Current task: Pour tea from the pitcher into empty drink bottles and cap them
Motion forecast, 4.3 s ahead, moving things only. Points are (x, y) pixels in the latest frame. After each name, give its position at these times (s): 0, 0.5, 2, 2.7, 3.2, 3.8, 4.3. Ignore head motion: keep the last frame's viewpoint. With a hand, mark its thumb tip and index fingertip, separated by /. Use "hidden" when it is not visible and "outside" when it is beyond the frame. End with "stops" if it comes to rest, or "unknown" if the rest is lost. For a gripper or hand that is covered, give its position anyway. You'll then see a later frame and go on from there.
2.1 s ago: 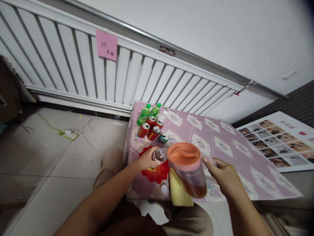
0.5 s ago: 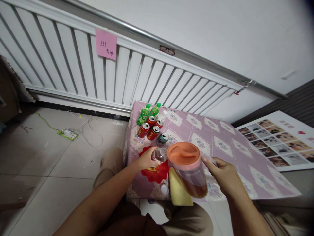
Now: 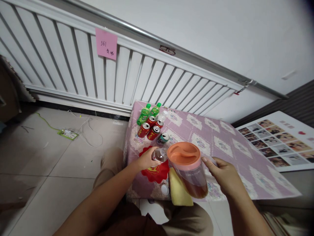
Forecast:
clear pitcher with orange lid: (188, 169) (188, 170) (201, 157) (193, 153) (191, 151) stops
right hand: (201, 157)/(211, 170) (201, 157)/(210, 169) (218, 161)/(214, 167) (203, 158)/(200, 164) (203, 161)/(199, 160) (165, 195)/(166, 181) unknown

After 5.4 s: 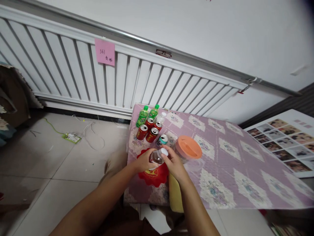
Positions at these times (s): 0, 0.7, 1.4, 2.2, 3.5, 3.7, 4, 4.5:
white bottle cap: (164, 152) (163, 153) (162, 153) (161, 153) (160, 154) (161, 155) (159, 155) (158, 156)
right hand: (161, 153)/(161, 145) (165, 157)/(156, 152) (161, 154)/(160, 146) (161, 158)/(158, 151) (160, 160)/(160, 154) (162, 162)/(163, 152) (183, 179)/(183, 172) (186, 192)/(184, 182)

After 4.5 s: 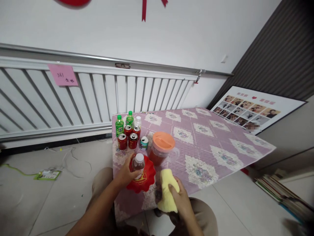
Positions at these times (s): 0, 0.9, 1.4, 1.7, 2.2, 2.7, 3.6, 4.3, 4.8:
small clear plastic bottle: (138, 166) (138, 167) (134, 163) (136, 164) (136, 165) (135, 163) stops
yellow sponge cloth: (168, 190) (150, 171) (141, 159) (145, 165) (145, 174) (143, 170) (140, 169) (142, 168) (144, 167)
right hand: (171, 182)/(168, 173) (151, 166)/(152, 157) (141, 154)/(139, 148) (147, 158)/(147, 152) (145, 168)/(151, 157) (143, 165)/(149, 154) (140, 165)/(145, 156) (141, 164)/(146, 155) (145, 162)/(150, 154)

